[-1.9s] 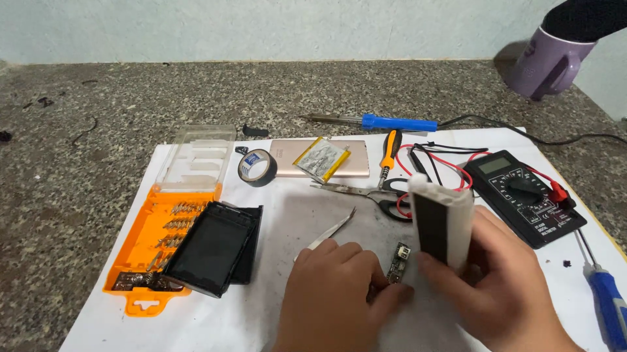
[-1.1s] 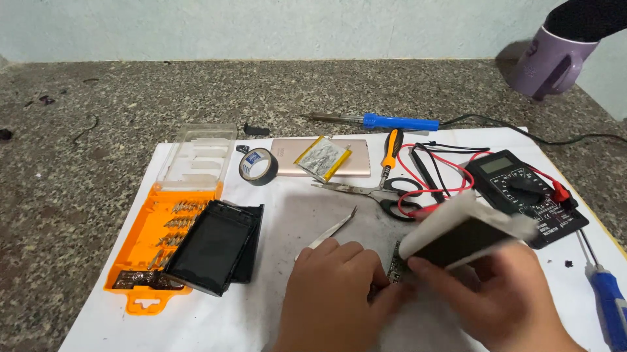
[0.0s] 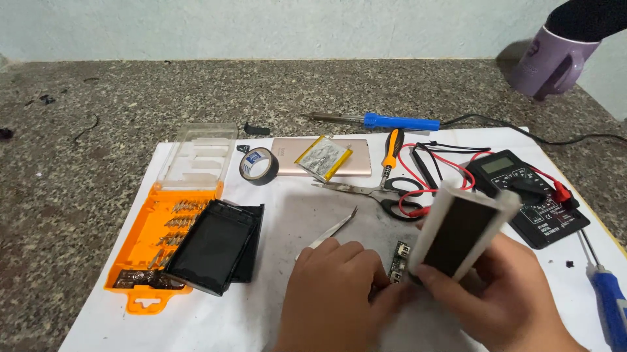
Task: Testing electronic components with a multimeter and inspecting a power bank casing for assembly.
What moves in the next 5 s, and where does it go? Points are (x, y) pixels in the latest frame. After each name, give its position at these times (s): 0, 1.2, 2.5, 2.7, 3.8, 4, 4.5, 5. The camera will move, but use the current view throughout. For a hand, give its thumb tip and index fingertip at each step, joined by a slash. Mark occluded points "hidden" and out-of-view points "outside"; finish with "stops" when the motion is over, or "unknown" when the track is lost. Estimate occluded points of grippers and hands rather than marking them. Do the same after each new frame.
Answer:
white power bank casing with black panel: (458, 231) (458, 235) (456, 231) (450, 233) (458, 235) (456, 231) (446, 235) (448, 245)
right hand: (424, 274)/(441, 266) (416, 277)/(421, 253) (422, 276)/(427, 253) (419, 276)/(425, 255) (422, 273)/(425, 242) (422, 274)/(432, 259) (418, 272)/(422, 244) (417, 281)/(419, 249)

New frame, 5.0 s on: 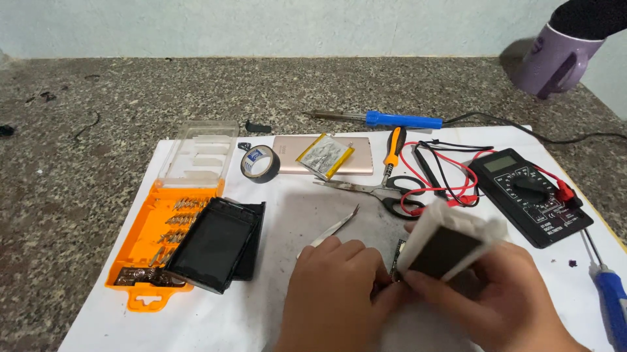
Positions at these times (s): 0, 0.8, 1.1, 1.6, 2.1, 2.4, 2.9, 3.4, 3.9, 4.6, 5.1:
white power bank casing with black panel: (449, 244) (455, 242) (452, 244) (458, 242) (454, 233) (449, 238) (446, 235) (445, 240) (443, 234) (449, 228) (455, 240)
right hand: (418, 280)/(420, 248) (419, 281)/(415, 243) (416, 280)/(419, 257) (422, 282)/(422, 247) (423, 276)/(432, 251) (419, 279)/(422, 246) (418, 280)/(419, 248) (412, 276)/(418, 252) (415, 277)/(415, 247) (421, 271)/(430, 250) (419, 279)/(421, 261)

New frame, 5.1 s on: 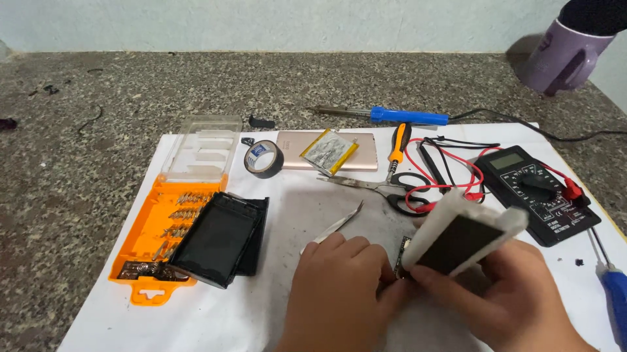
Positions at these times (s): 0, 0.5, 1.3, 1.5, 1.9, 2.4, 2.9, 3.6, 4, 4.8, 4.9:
right hand: (424, 276)/(426, 258) (427, 268)/(431, 240) (422, 271)/(425, 252) (423, 272)/(426, 244) (416, 273)/(418, 255) (413, 269)/(414, 256) (416, 277)/(405, 249) (416, 269)/(416, 241) (418, 276)/(414, 248) (417, 277)/(415, 253) (417, 268)/(420, 250)

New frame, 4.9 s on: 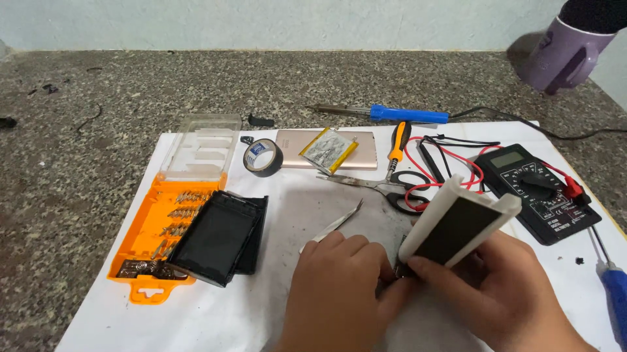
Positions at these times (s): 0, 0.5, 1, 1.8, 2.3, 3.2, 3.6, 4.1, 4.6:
white power bank casing with black panel: (456, 226) (455, 226) (455, 231) (476, 228) (469, 230) (463, 229) (478, 234) (460, 228) (453, 246)
left hand: (409, 283)/(384, 282) (407, 284)/(385, 281) (406, 286)/(382, 280) (407, 284)/(383, 282) (408, 286)/(382, 280) (404, 282)/(384, 281) (408, 281)/(381, 282) (408, 287)/(383, 281) (398, 289)/(380, 277)
right hand: (416, 267)/(419, 249) (417, 267)/(419, 247) (414, 269)/(418, 251) (426, 267)/(426, 233) (421, 268)/(425, 247) (418, 267)/(420, 236) (423, 271)/(426, 235) (417, 268)/(416, 250) (413, 277)/(407, 239)

